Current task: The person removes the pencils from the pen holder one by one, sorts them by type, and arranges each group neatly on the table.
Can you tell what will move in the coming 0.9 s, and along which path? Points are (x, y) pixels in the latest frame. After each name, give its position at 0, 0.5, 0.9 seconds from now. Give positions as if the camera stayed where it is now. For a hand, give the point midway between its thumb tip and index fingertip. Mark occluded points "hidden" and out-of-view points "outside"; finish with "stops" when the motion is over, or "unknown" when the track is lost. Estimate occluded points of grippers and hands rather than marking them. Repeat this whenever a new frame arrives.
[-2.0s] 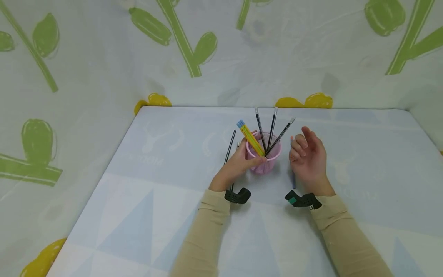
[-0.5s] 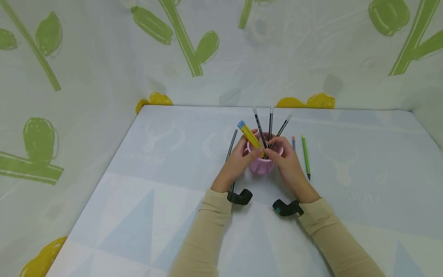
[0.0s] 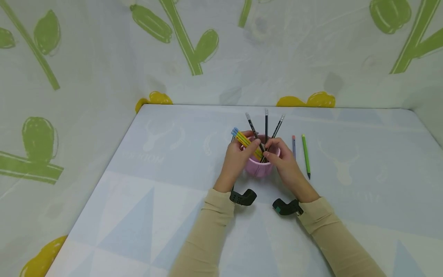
black striped pencil: (255, 133) (243, 131) (212, 123)
left hand: (256, 136) (240, 127) (205, 116)

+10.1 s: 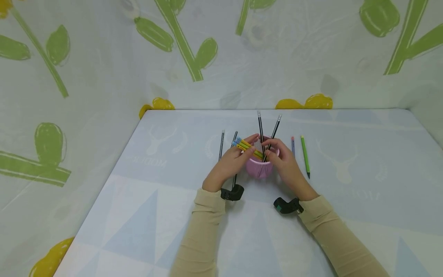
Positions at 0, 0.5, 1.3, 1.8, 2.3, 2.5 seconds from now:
orange-yellow pencil with blue cap: hidden hidden (254, 146) (272, 139) (318, 115) (339, 112)
left hand: (256, 142) (253, 138) (260, 142) (262, 147) stops
right hand: (264, 149) (264, 147) (257, 149) (269, 140) (310, 117) (329, 113)

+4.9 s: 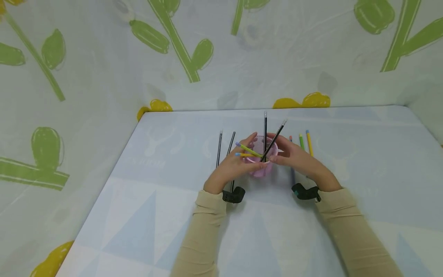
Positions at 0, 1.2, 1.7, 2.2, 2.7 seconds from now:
black striped pencil: (265, 135) (265, 135) (263, 135) (248, 137) (218, 135)
left hand: (260, 148) (253, 139) (264, 142) (252, 135) (212, 125)

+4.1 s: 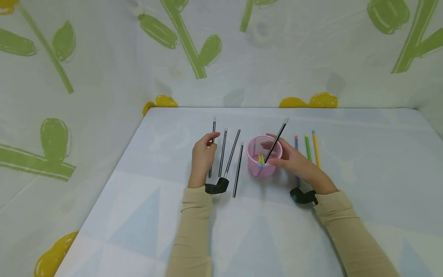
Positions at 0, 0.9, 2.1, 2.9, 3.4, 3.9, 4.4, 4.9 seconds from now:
left hand: (215, 138) (217, 147) (233, 136) (259, 147) (263, 150) stops
right hand: (267, 148) (267, 148) (267, 148) (268, 148) (269, 149) (268, 150) (270, 151) (286, 142)

